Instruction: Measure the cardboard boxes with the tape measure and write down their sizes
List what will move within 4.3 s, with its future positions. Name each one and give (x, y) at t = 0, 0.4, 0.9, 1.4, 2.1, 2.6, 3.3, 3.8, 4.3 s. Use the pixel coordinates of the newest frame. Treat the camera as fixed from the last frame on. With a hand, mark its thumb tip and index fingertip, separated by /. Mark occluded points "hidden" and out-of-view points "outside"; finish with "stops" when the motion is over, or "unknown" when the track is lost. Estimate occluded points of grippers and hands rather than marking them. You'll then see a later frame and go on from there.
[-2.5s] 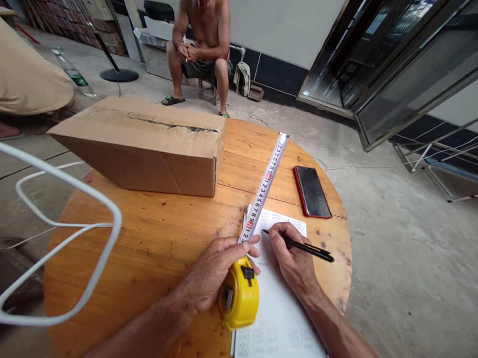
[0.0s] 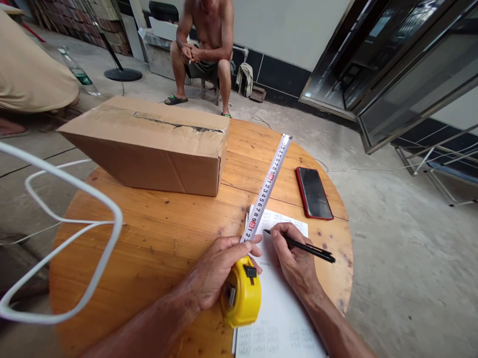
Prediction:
yellow tape measure: (243, 291) (243, 291) (243, 290) (243, 291) (242, 289) (243, 288) (243, 290) (242, 290) (244, 281)

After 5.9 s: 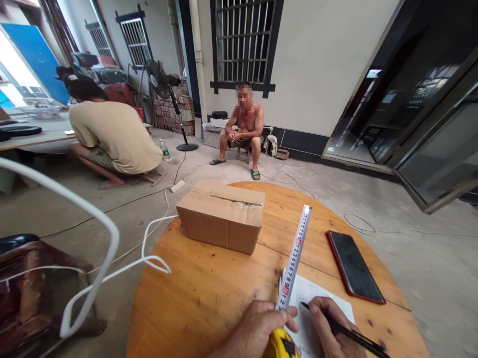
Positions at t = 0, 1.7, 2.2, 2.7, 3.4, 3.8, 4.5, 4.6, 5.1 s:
yellow tape measure: (282, 344) (283, 347) (287, 348) (286, 348) outside outside stops

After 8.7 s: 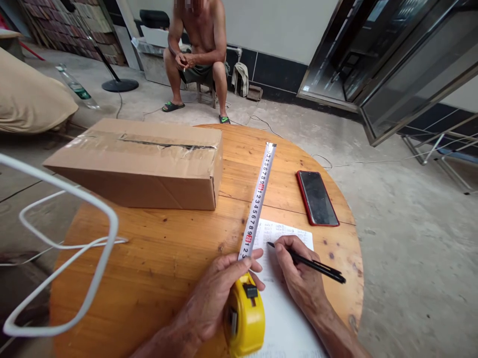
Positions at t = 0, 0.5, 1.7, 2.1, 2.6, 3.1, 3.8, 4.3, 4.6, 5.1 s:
black pen: (306, 263) (304, 263) (310, 263) (307, 264) (307, 264) (315, 263) (309, 264) (310, 264) (323, 261) (314, 252)
right hand: (280, 246)/(278, 253) (278, 246)/(276, 254) (283, 246)/(281, 254) (282, 246)/(279, 254) (280, 246)/(279, 254) (285, 245)/(284, 253) (282, 246)/(280, 254) (282, 247)/(281, 255) (292, 242)/(290, 247) (294, 236)/(290, 231)

